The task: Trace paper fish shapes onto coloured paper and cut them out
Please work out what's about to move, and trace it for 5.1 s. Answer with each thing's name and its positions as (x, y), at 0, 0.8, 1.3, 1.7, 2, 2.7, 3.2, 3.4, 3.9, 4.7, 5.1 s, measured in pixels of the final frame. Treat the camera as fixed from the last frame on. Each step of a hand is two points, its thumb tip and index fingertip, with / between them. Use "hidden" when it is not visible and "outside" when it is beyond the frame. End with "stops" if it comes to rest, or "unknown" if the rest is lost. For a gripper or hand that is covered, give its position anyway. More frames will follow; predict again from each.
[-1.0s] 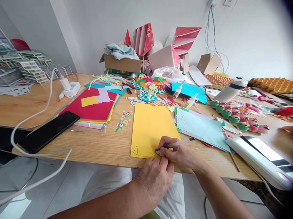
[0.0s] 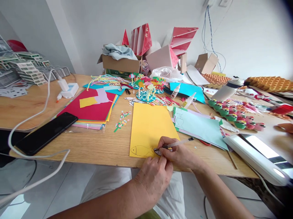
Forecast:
translucent pen with black tip and end: (175, 144) (176, 143) (179, 143) (178, 145) (175, 144) (178, 143) (183, 143) (182, 144) (182, 144) (184, 144) (184, 145)
right hand: (161, 150)/(160, 152) (161, 149)/(161, 150) (164, 147)/(165, 150) (161, 149)/(161, 150) (159, 149)/(159, 150) (164, 148)/(163, 149) (168, 148)/(167, 149) (168, 148)/(167, 149) (168, 148)/(167, 149) (169, 147)/(167, 149) (170, 146)/(169, 148)

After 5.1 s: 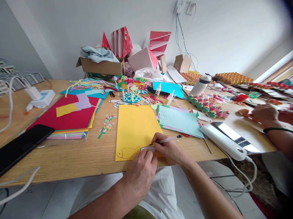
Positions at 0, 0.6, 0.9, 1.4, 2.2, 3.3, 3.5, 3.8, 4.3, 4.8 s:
translucent pen with black tip and end: (167, 140) (168, 141) (169, 142) (170, 142) (170, 146) (170, 145) (171, 145) stops

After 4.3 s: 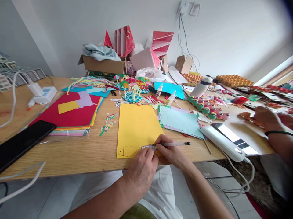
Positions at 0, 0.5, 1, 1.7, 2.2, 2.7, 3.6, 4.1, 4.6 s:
translucent pen with black tip and end: (173, 144) (173, 143) (173, 141) (173, 142) (174, 141) (175, 141) (177, 142) (178, 147) (182, 147)
left hand: (151, 160)/(153, 159) (152, 162)/(155, 154) (153, 162)/(155, 154) (154, 162)/(156, 152) (154, 162)/(156, 153) (153, 162)/(157, 155) (154, 162)/(156, 153) (155, 164)/(158, 152) (156, 164)/(158, 152)
right hand: (158, 145)/(157, 147) (159, 145)/(158, 146) (161, 145)/(160, 146) (160, 145)/(159, 146) (163, 145)/(161, 146) (163, 145)/(162, 145) (164, 144)/(164, 145) (165, 146)/(165, 148) (167, 146)/(166, 147)

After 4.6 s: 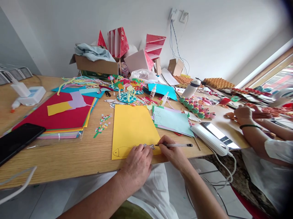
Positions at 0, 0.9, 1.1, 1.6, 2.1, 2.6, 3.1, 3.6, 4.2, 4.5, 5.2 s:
translucent pen with black tip and end: (174, 145) (171, 144) (172, 145) (172, 149) (173, 148) (173, 150) (174, 153) (175, 150) (174, 150) (174, 153) (172, 149)
right hand: (161, 145)/(160, 146) (159, 144)/(158, 145) (160, 145)/(159, 146) (160, 148)/(158, 150) (160, 148)/(159, 149) (161, 149)/(160, 150) (160, 150)/(160, 153) (161, 147)/(160, 150) (160, 148)/(161, 150) (160, 150)/(161, 153) (159, 150)/(158, 151)

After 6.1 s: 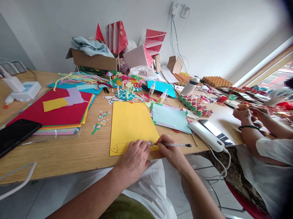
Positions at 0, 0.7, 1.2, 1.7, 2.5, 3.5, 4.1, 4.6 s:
translucent pen with black tip and end: (173, 145) (173, 147) (170, 145) (167, 145) (167, 146) (168, 146) (165, 149) (163, 151)
left hand: (150, 160)/(151, 148) (149, 160)/(151, 149) (146, 160)/(150, 149) (146, 160)/(150, 149) (146, 160)/(150, 149) (145, 160)/(150, 147) (144, 151)/(149, 149) (142, 149)/(146, 151)
right hand: (160, 144)/(159, 146) (160, 147)/(158, 148) (157, 145)/(156, 147) (156, 146)/(154, 147) (155, 146)/(154, 148) (156, 146)/(154, 147) (153, 149)/(151, 150) (151, 151)/(149, 153)

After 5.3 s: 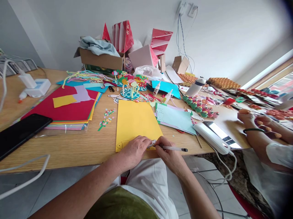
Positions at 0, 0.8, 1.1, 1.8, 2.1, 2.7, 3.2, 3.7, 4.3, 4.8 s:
translucent pen with black tip and end: (170, 148) (168, 151) (168, 151) (168, 150) (170, 149) (167, 148) (170, 146) (170, 147) (170, 148) (179, 149)
right hand: (157, 147)/(157, 149) (155, 150)/(154, 151) (156, 150)/(155, 152) (155, 150)/(154, 152) (155, 149)/(154, 151) (155, 149)/(152, 150) (157, 149)/(156, 150) (156, 148)/(155, 149) (157, 149)/(155, 150) (162, 143)/(161, 145)

